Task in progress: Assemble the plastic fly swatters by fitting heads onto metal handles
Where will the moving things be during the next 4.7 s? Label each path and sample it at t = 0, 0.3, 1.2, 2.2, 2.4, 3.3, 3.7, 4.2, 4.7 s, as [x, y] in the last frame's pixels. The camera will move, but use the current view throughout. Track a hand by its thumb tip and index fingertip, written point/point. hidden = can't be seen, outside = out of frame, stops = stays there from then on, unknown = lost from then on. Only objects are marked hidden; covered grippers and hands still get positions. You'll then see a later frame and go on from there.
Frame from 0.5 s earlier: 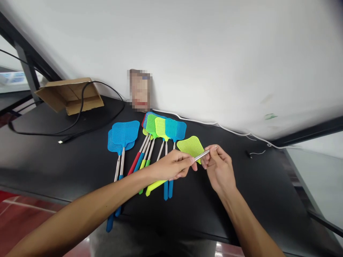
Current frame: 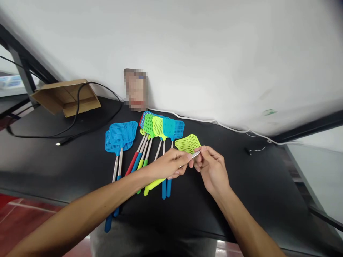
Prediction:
neon yellow swatter head: [188, 143] [188, 143] [188, 143] [226, 131] [227, 131] [227, 131] [226, 131] [224, 131] [223, 132]
metal handle with yellow grip: [173, 171] [182, 172] [165, 159] [176, 170] stops
left hand: [193, 155]/[191, 168] [197, 162]/[191, 176] [181, 137]/[183, 149] [195, 155]/[196, 161] [197, 157]/[196, 163] [197, 159]/[197, 165] [195, 157]/[196, 163] stops
right hand: [202, 147]/[197, 152] [232, 137]/[226, 142] [203, 144]/[205, 142] [226, 138]/[223, 136] [226, 139]/[223, 137] [225, 140]/[224, 138] [223, 141]/[222, 138] [222, 141]/[220, 140] [220, 141]/[218, 143]

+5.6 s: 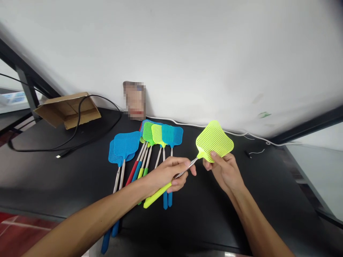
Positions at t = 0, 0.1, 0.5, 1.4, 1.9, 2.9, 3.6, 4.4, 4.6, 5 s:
neon yellow swatter head: [214, 141] [213, 142] [211, 146] [213, 147] [212, 151] [175, 116] [174, 134] [179, 136] stops
metal handle with yellow grip: [173, 182] [173, 182] [171, 184] [169, 192] [172, 193] [196, 155] [172, 175] [180, 179] stops
blue swatter head: [114, 153] [114, 153] [114, 153] [114, 153] [114, 153] [114, 153] [114, 153] [112, 149] [108, 138] [185, 118]
telescopic metal rod: [116, 180] [116, 180] [116, 180] [116, 180] [116, 180] [116, 180] [116, 180] [112, 176] [105, 170] [183, 148]
blue handle grip: [106, 241] [106, 241] [106, 241] [106, 241] [106, 241] [106, 241] [106, 241] [107, 237] [96, 247] [189, 200]
blue fly swatter: [122, 176] [122, 176] [122, 176] [122, 176] [122, 176] [122, 176] [122, 176] [114, 179] [107, 176] [177, 158]
left hand: [192, 162]/[195, 176] [192, 162]/[196, 175] [194, 164]/[194, 175] [197, 169]/[191, 182] [197, 172]/[190, 183] [183, 152]/[186, 150] [127, 129]/[121, 138] [113, 181]/[107, 191] [107, 175]/[97, 188] [183, 146]/[177, 158]
right hand: [211, 152]/[210, 162] [210, 152]/[210, 162] [208, 152]/[209, 165] [202, 155]/[207, 165] [200, 157]/[201, 168] [195, 159]/[193, 154] [174, 182]/[168, 169] [175, 181]/[169, 169] [176, 181]/[170, 169] [196, 161]/[185, 161]

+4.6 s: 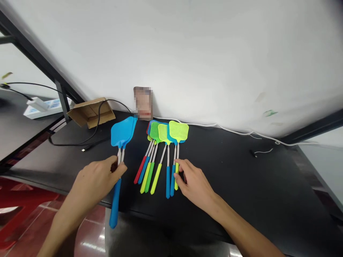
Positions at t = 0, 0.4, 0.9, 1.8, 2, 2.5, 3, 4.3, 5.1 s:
neon yellow swatter head: [178, 131] [178, 131] [178, 131] [165, 127] [168, 126] [168, 126] [181, 130] stops
metal handle with yellow grip: [177, 164] [177, 164] [177, 164] [162, 163] [163, 161] [164, 147] [170, 147] stops
blue swatter head: [122, 133] [183, 115] [191, 129] [197, 132] [204, 133] [200, 126] [163, 116] [93, 105] [202, 125]
telescopic metal rod: [120, 158] [182, 142] [193, 151] [201, 152] [208, 152] [214, 149] [182, 144] [134, 117] [171, 162]
blue handle grip: [115, 203] [180, 175] [195, 181] [209, 182] [217, 183] [233, 185] hidden [197, 161] [204, 155]
blue fly swatter: [121, 164] [178, 151] [189, 157] [183, 162] [188, 161] [178, 157] [178, 152] stops
left hand: [121, 165]/[113, 175] [184, 142]/[178, 152] [196, 154]/[192, 152] [185, 166]/[182, 153] [188, 164]/[183, 147] [179, 159]/[183, 153] [190, 147]/[191, 152] [132, 111]/[136, 117] [184, 150]/[177, 163]
right hand: [178, 173]/[173, 163] [195, 154]/[186, 155] [192, 164]/[192, 165] [203, 159]/[206, 164] [210, 158]/[212, 163] [218, 159]/[223, 167] unknown

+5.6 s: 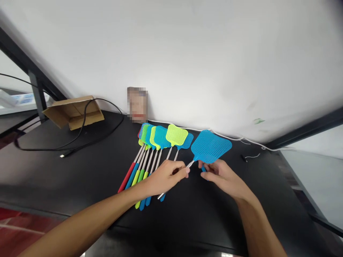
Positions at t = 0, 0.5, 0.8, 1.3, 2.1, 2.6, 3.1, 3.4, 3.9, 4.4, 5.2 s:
blue swatter head: [211, 146] [204, 151] [204, 150] [219, 144] [208, 150] stops
telescopic metal rod: [176, 180] [170, 193] [166, 189] [170, 183] [177, 175] [190, 172] [189, 171] [189, 171] [186, 169] [186, 139] [172, 138]
blue handle grip: [204, 168] [204, 168] [204, 168] [204, 168] [204, 168] [204, 168] [200, 163] [200, 162] [202, 163] [207, 156] [202, 165]
left hand: [190, 169]/[186, 179] [191, 170]/[187, 181] [189, 169]/[184, 178] [183, 160]/[186, 165] [180, 154]/[187, 153] [190, 169]/[196, 161] [187, 173]/[186, 176] [190, 177]/[184, 179] [189, 170]/[182, 170] [187, 146]/[184, 151] [178, 139]/[176, 138]
right hand: [200, 169]/[200, 167] [198, 159]/[200, 171] [207, 153]/[205, 164] [215, 149]/[221, 157] [178, 180]/[184, 189] [189, 171]/[194, 181] [201, 163]/[206, 164] [199, 163]/[202, 167] [200, 163]/[203, 165] [205, 156]/[205, 156] [199, 163]/[200, 160]

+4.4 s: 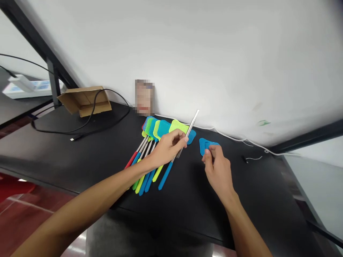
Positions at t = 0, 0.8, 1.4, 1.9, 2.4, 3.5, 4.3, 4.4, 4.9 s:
telescopic metal rod: [188, 133] [175, 130] [181, 134] [176, 137] [180, 141] [179, 142] [195, 159] [197, 158] [203, 158]
blue handle grip: [207, 150] [202, 157] [201, 157] [197, 160] [196, 163] [162, 173] [172, 174] [171, 173] [169, 172]
left hand: [189, 139]/[186, 144] [181, 131]/[179, 131] [190, 141]/[188, 140] [182, 131]/[178, 145] [188, 139]/[179, 153] [185, 136]/[185, 151] [200, 159]/[190, 169] stops
right hand: [206, 151]/[206, 152] [200, 157]/[200, 154] [199, 157]/[200, 153] [195, 160]/[196, 156] [194, 162]/[194, 159] [193, 156]/[189, 164] [210, 147]/[206, 154] [212, 146]/[209, 154] [226, 143]/[223, 152]

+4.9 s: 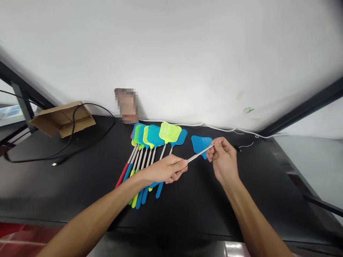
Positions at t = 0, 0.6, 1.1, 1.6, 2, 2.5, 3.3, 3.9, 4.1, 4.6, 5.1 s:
blue swatter head: [202, 145] [202, 145] [202, 145] [202, 146] [199, 144] [212, 132] stops
telescopic metal rod: [194, 158] [192, 158] [194, 159] [186, 154] [186, 155] [186, 155] [187, 157] stops
left hand: [191, 161]/[181, 173] [192, 160]/[183, 172] [192, 161]/[182, 174] [187, 155]/[186, 167] [186, 157]/[189, 164] [187, 158]/[189, 165] [188, 160]/[190, 167] [188, 161]/[189, 168] [188, 161]/[190, 168] stops
right hand: [214, 139]/[213, 147] [209, 141]/[207, 149] [213, 141]/[210, 147] [204, 142]/[210, 141] [197, 151]/[205, 147] [212, 138]/[214, 142] [208, 140]/[211, 142] [208, 141]/[211, 143] [208, 141]/[211, 143] [208, 141]/[212, 144] [208, 143]/[208, 148]

